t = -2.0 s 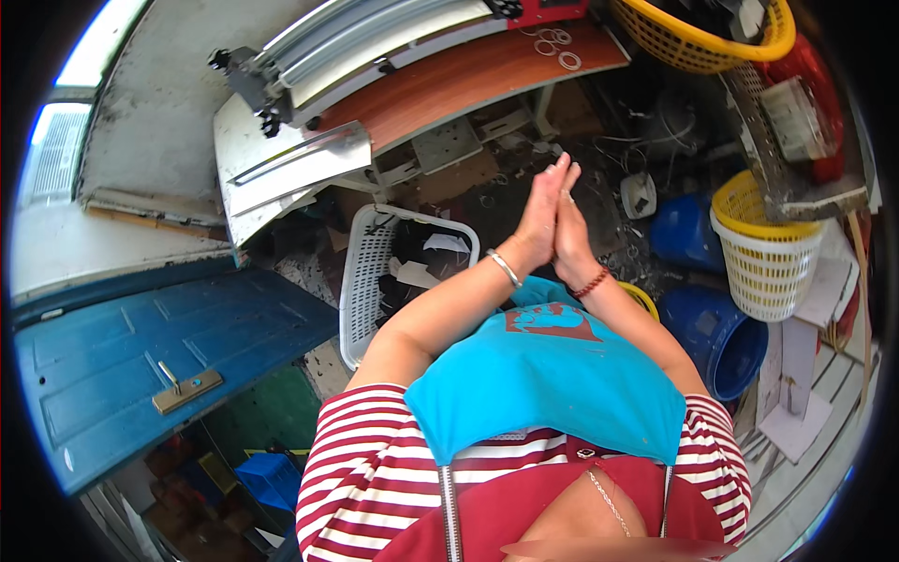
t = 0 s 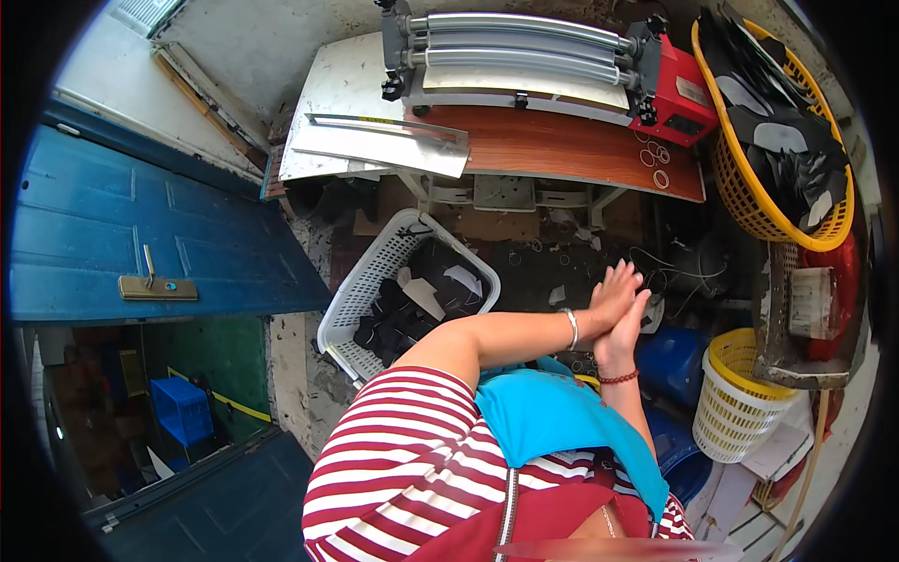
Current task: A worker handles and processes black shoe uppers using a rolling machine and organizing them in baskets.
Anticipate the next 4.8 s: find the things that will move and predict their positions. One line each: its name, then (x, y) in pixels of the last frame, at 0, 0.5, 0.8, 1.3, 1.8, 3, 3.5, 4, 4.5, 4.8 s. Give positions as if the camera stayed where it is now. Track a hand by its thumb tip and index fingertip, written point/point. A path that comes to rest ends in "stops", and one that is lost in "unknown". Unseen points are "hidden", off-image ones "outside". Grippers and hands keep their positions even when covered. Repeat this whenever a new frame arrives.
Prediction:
left hand: (639, 289)/(636, 263) (622, 283)/(615, 267) (623, 299)/(619, 282) (620, 294)/(614, 290) (611, 287)/(614, 308) (613, 296)/(610, 300) (600, 279)/(611, 285) (603, 279)/(605, 283) (605, 293)/(604, 290) (594, 271)/(592, 286)
right hand: (646, 292)/(627, 268) (656, 290)/(623, 269) (662, 282)/(639, 268) (667, 291)/(645, 271) (663, 293)/(645, 263) (678, 300)/(642, 270) (669, 300)/(639, 266) (648, 302)/(645, 265) (647, 299)/(644, 264) (618, 302)/(633, 263)

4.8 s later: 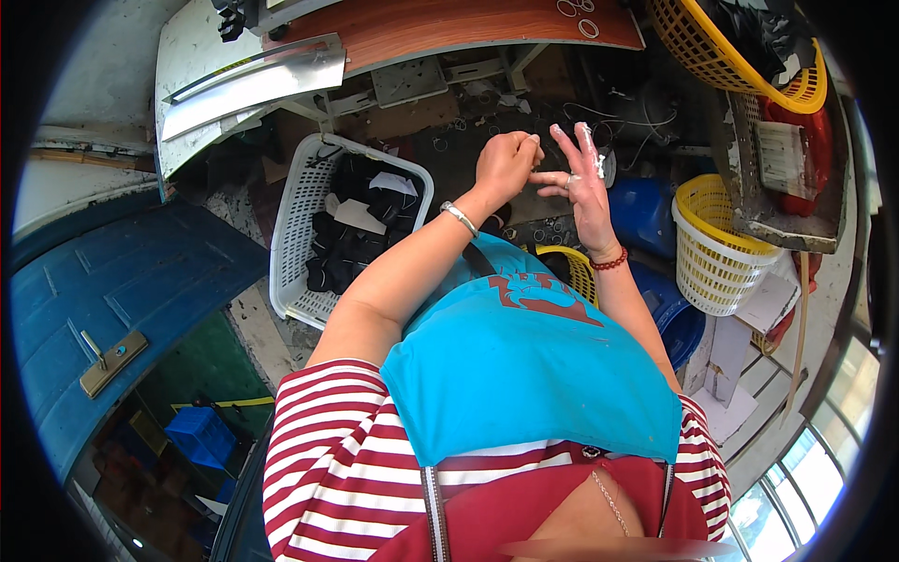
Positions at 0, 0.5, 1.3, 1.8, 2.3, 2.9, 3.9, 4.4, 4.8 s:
left hand: (534, 141)/(536, 158) (559, 144)/(559, 162) (542, 143)/(544, 158) (527, 124)/(539, 150) (575, 162)/(558, 134) (558, 146)/(561, 149) (545, 154)/(560, 163) (551, 159)/(562, 167) (546, 154)/(555, 160)
right hand: (576, 177)/(583, 125) (553, 190)/(579, 127) (556, 192)/(585, 136) (550, 195)/(550, 147) (537, 184)/(557, 135) (554, 192)/(552, 145) (562, 197)/(553, 165) (561, 199)/(553, 162) (583, 182)/(560, 155)

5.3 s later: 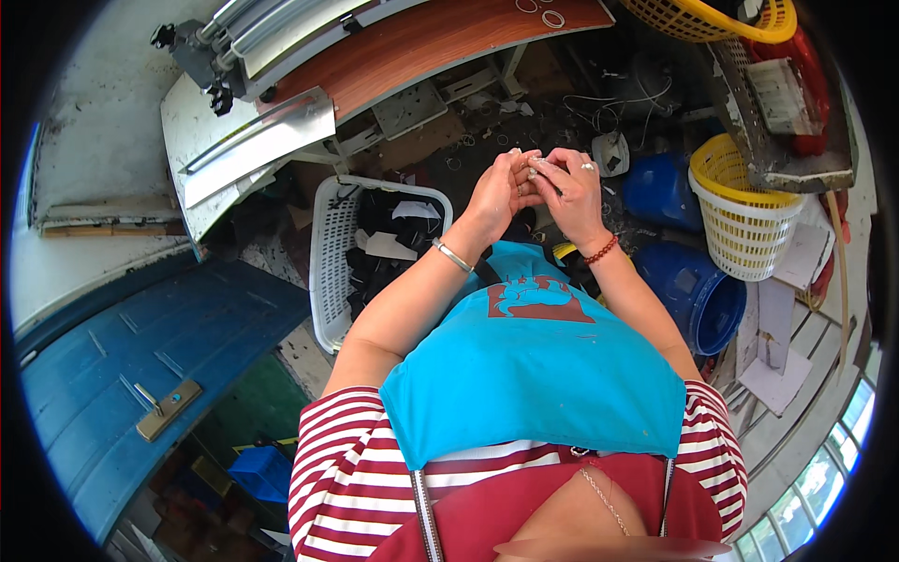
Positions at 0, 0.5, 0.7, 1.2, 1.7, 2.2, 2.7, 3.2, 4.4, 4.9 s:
cardboard box of scraps: hidden (576, 417) (576, 417) (576, 417) (576, 417) (576, 417) (576, 417) (574, 426) (620, 422) (616, 417)
left hand: (512, 151)/(542, 158) (536, 165)/(563, 184) (595, 221)/(609, 227) (642, 380)/(656, 371) (641, 390)/(640, 392) (617, 422)/(615, 424) (584, 492)/(585, 490) (603, 478)/(604, 476) (628, 455)/(628, 451) (641, 479)/(641, 476)
right hand: (543, 178)/(541, 160) (623, 225)/(609, 225) (611, 256)/(600, 240) (636, 382)/(630, 377) (569, 487)/(568, 479) (578, 481)/(581, 475) (586, 480)/(584, 469) (577, 473)/(580, 469) (613, 475)/(615, 471) (624, 466)/(628, 461)

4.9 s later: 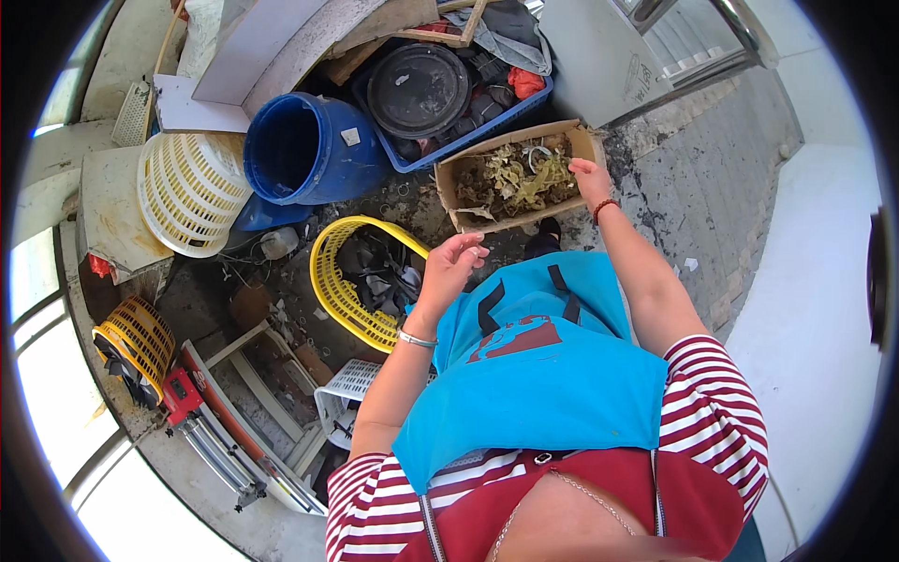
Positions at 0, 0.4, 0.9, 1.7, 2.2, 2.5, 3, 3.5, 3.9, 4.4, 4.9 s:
cardboard box of scraps: (520, 177) (519, 178) (495, 184) stops
left hand: (472, 251)/(480, 239) (463, 248)/(471, 239) (450, 284)/(458, 275) (487, 229)/(494, 222) (509, 178)/(521, 171) (514, 166)/(526, 150) (521, 159)/(529, 159) (527, 158)/(530, 150) (547, 166)/(539, 158) (529, 168)/(523, 158) (524, 174)/(499, 146)
right hand: (576, 174)/(572, 162) (571, 179)/(568, 175) (574, 204)/(570, 202) (604, 192)/(598, 189) (544, 180)/(529, 179) (533, 177)/(519, 159) (525, 169)/(508, 183) (535, 161)/(512, 169) (533, 145)/(519, 162) (531, 150)/(515, 164) (522, 162)/(508, 171)

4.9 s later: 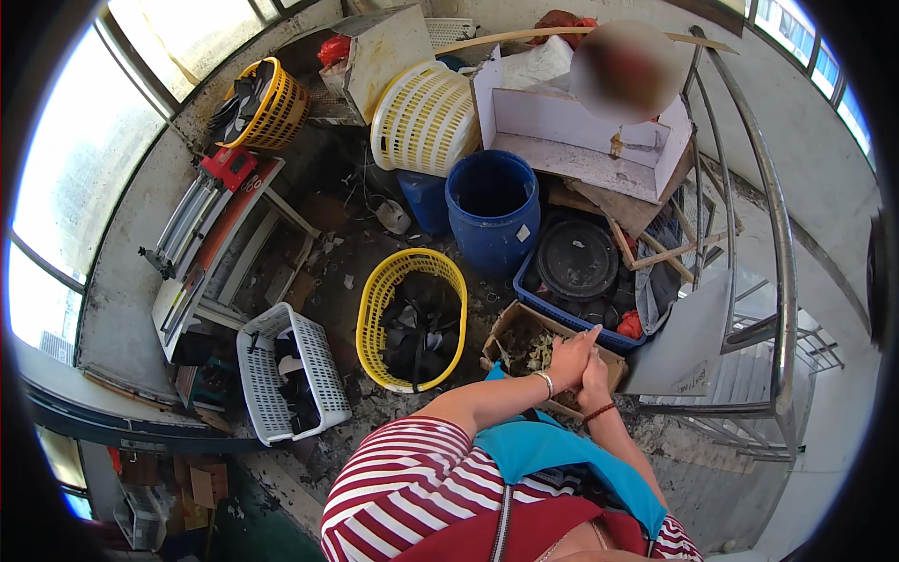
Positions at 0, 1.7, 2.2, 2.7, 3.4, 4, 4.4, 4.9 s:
left hand: (591, 354)/(597, 328) (605, 351)/(612, 336) (584, 379)/(599, 348) (578, 380)/(601, 348) (572, 385)/(593, 359) (572, 398)/(581, 390) (571, 390)/(583, 380) (566, 384)/(577, 377)
right hand: (597, 347)/(583, 346) (617, 345)/(597, 348) (606, 339)/(587, 352) (599, 341)/(582, 355) (587, 354)/(578, 356) stops

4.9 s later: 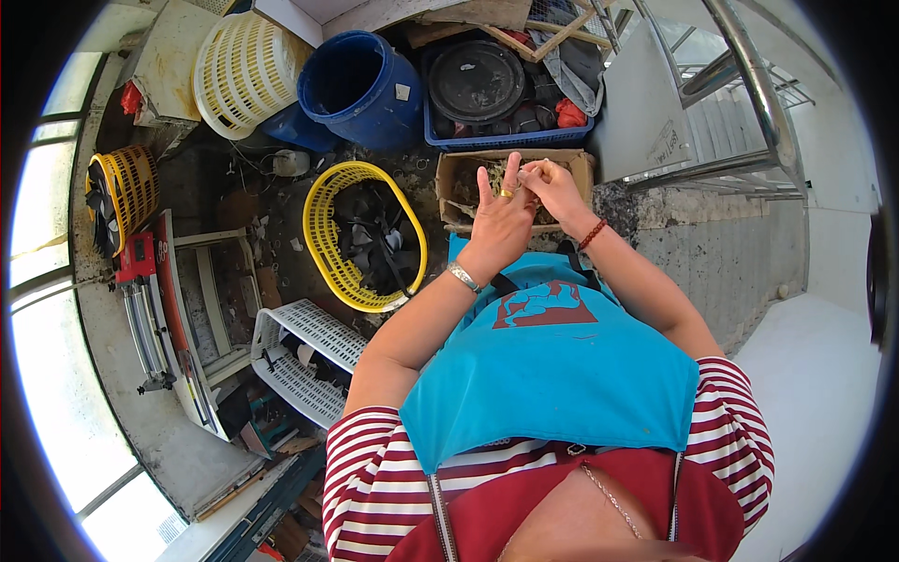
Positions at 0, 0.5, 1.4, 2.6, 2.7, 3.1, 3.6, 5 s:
left hand: (521, 218)/(529, 204) (518, 224)/(529, 209) (531, 234)/(538, 217) (534, 195)/(547, 173) (535, 193)/(547, 174) (539, 191)/(543, 188) (532, 185)/(538, 199) (510, 175)/(523, 172)
right hand: (526, 167)/(522, 180) (527, 167)/(524, 180) (541, 172)/(531, 172) (546, 183)/(540, 196) (549, 184)/(545, 193) (540, 194)/(550, 201) (534, 200)/(550, 213) (533, 189)/(536, 191)

